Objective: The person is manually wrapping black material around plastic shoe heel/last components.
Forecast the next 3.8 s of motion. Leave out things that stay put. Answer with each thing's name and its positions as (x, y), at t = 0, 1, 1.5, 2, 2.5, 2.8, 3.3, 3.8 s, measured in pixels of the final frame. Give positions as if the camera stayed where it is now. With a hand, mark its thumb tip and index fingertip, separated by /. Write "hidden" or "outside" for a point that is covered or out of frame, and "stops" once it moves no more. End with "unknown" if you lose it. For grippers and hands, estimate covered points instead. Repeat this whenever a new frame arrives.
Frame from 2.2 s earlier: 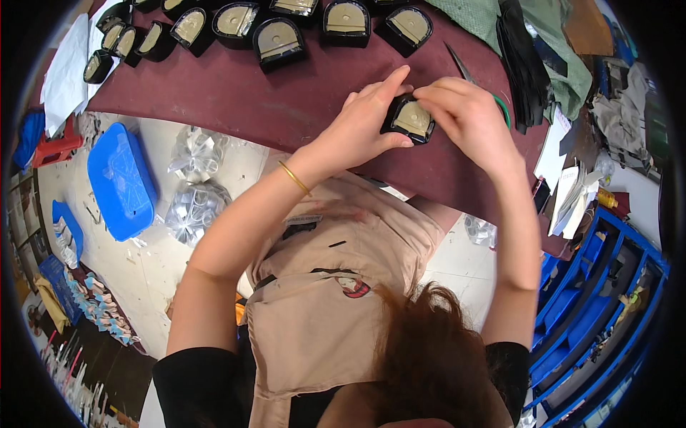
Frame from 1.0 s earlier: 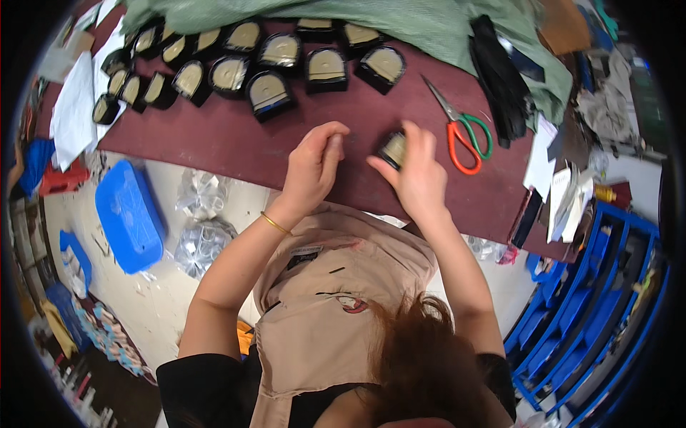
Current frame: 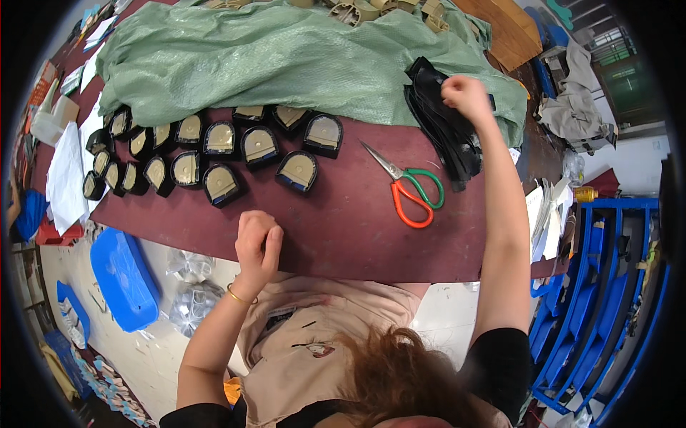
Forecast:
tan plastic shoe heel: hidden hidden hidden hidden hidden outside (196, 39) (315, 308)
black leather strip: (442, 91) (395, 195) (408, 181) (395, 136) (499, 132) (502, 134) (492, 125) (528, 229)
left hand: (276, 226)/(276, 231) (364, 192)/(364, 185) (381, 300)/(374, 311) (392, 185)/(387, 123) (363, 142)/(374, 131) (356, 6)/outside (130, 45)/(195, 18) (275, 355)/(321, 236)
right hand: (443, 92)/(443, 92) (418, 180)/(416, 179) (435, 133)/(430, 128) (406, 111)/(388, 107) (557, 128)/(545, 130) (567, 146)/(567, 113) (556, 122)/(543, 104) (560, 190)/(561, 169)

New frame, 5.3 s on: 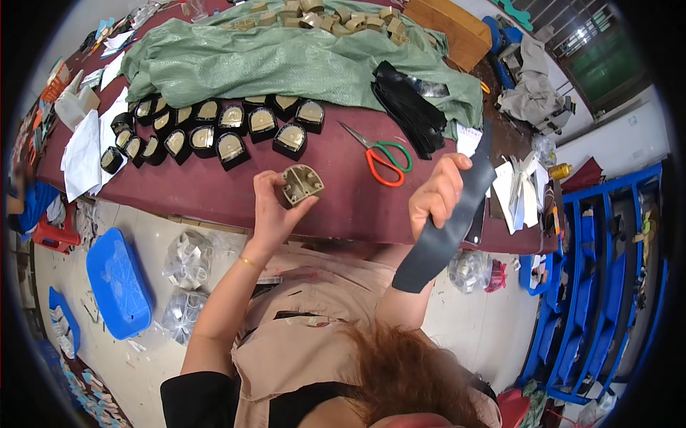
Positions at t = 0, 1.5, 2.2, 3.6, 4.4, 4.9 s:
tan plastic shoe heel: (301, 184) (298, 185) (298, 185) (320, 197) (313, 193) (310, 204)
black leather strip: (450, 219) (443, 202) (392, 203) (353, 229) (343, 220) (332, 223)
left hand: (307, 198)/(281, 179) (424, 298)/(433, 237) (439, 362)/(477, 319) (309, 184)/(311, 162) (286, 188)/(313, 167) (286, 195)/(287, 164)
right hand: (475, 171)/(471, 165) (466, 180)/(450, 143) (470, 174)/(431, 131) (358, 224)/(362, 217) (336, 210)/(348, 209) (346, 229)/(353, 218)

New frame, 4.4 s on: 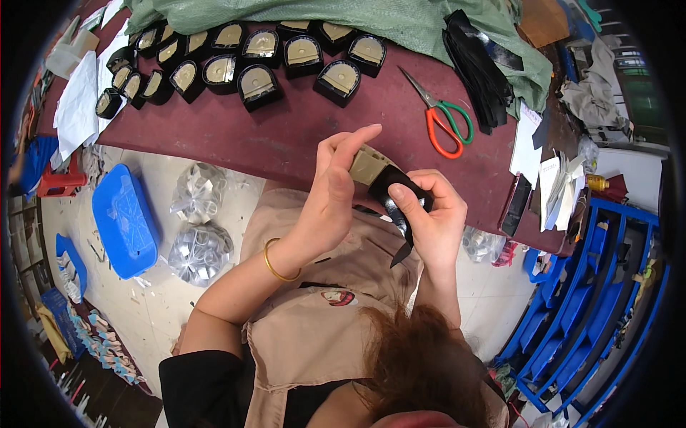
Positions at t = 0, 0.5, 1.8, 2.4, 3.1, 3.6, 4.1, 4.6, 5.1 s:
tan plastic shoe heel: (372, 169) (359, 174) (370, 181) (368, 187) (383, 201) (359, 140) (363, 138) (349, 158) (360, 145)
black leather strip: (397, 200) (386, 205) (399, 211) (391, 201) (393, 217) (360, 172) (367, 163) (348, 179) (359, 167)
left hand: (341, 166)/(372, 130) (334, 164)/(334, 115) (385, 223)/(365, 122) (380, 210)/(370, 123) (370, 222)/(405, 181) (356, 148)/(345, 120) (366, 151)/(357, 119) (330, 149)/(360, 141) (341, 135)/(370, 141)
right hand: (391, 188)/(403, 187) (399, 213)/(408, 200) (385, 223)/(395, 204) (399, 196)/(401, 195) (392, 206)/(415, 139) (365, 141)/(375, 112) (367, 146)/(380, 117) (359, 170)/(358, 120) (368, 166)/(363, 116)

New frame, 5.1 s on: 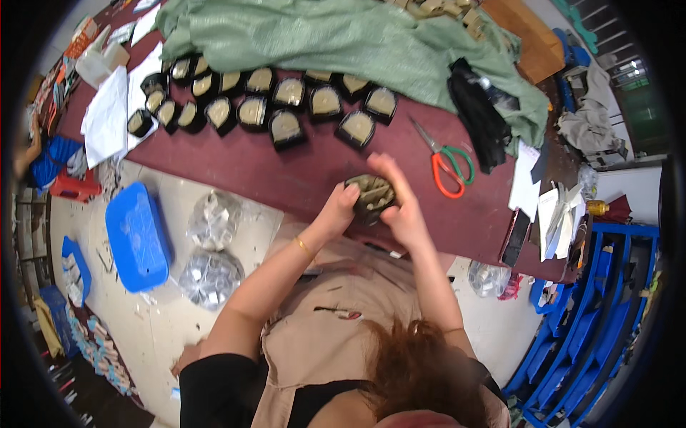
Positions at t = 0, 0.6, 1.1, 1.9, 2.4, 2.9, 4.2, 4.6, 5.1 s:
tan plastic shoe heel: (371, 195) (370, 195) (385, 198) (376, 194) (363, 180) (367, 184) (374, 197) (358, 196) (360, 196)
black leather strip: (370, 214) (368, 221) (388, 218) (385, 201) (365, 197) (371, 199) (380, 209) (365, 208) (366, 210)
left hand: (355, 186)/(380, 190) (363, 203)/(368, 171) (373, 187)/(386, 174) (373, 197)/(363, 158) (353, 172)/(362, 154) (368, 181)/(371, 158) (374, 192)/(371, 167) (349, 169)/(348, 168) (342, 195)/(347, 175)
right hand: (379, 215)/(375, 169) (396, 198)/(379, 168) (367, 219)/(390, 174) (367, 201)/(387, 168) (378, 175)/(372, 154) (403, 170)/(381, 155) (362, 207)/(381, 170) (349, 207)/(368, 164) (351, 210)/(367, 167)

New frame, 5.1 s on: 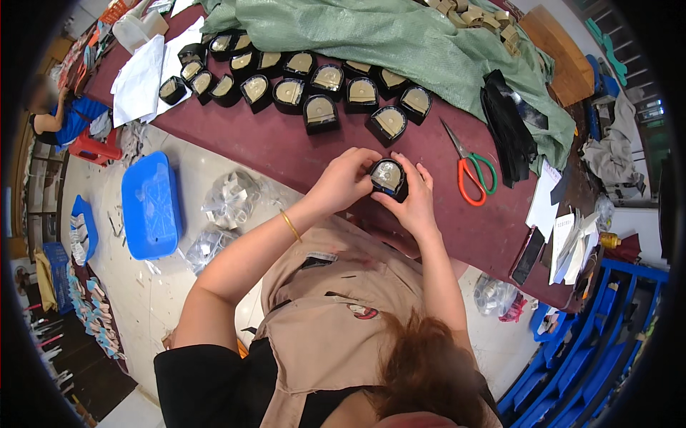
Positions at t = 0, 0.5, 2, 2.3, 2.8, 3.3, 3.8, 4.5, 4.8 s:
black-wrapped shoe heel: (387, 124) (387, 124) (387, 124) (387, 125) (371, 110) (377, 110) stops
tan plastic shoe heel: (388, 179) (386, 175) (347, 117) (337, 109) stops
black leather strip: (392, 194) (382, 188) (343, 130) (336, 124) stops
black leather strip: hidden hidden hidden hidden hidden hidden (507, 114) (394, 140) (374, 119)
black-wrapped shoe heel: (320, 113) (320, 113) (320, 113) (313, 104) (295, 102) stops
black-wrapped shoe heel: (289, 94) (289, 94) (289, 94) (281, 89) (268, 87) stops
black-wrapped shoe heel: (256, 92) (256, 92) (256, 92) (256, 92) (233, 96) (237, 92) stops
left hand: (370, 179)/(377, 160) (389, 199)/(392, 151) (327, 147)/(305, 123) (329, 120)/(287, 85) (310, 108)/(268, 87) (300, 114)/(260, 90) (296, 121)/(274, 99) (374, 97)/(393, 112) (369, 94)/(381, 111)
right hand: (375, 196)/(397, 155) (405, 164)/(401, 157) (345, 147)/(367, 111) (366, 150)/(404, 107) (355, 121)/(389, 95) (450, 123)/(451, 120) (504, 114)/(505, 112) (412, 198)/(415, 196) (429, 193)/(436, 172)

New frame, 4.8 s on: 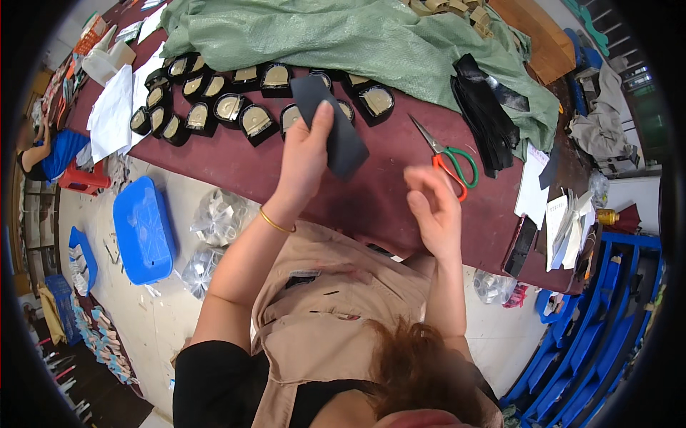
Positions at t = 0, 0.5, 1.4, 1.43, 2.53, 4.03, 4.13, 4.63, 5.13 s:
black leather strip: (334, 128) (349, 160) (440, 102) (441, 102) (379, 238) (393, 234) stops
tan plastic shoe heel: hidden hidden outside outside (352, 195) (364, 195) stops
left hand: (325, 103)/(342, 119) (363, 130)/(379, 90) outside outside (317, 176)/(346, 162) (361, 212)/(357, 173) stops
right hand: (401, 199)/(406, 175) (373, 144)/(371, 129) (467, 97)/(453, 84) (470, 96)/(456, 85) (381, 234)/(385, 228) (400, 211)/(394, 208) stops

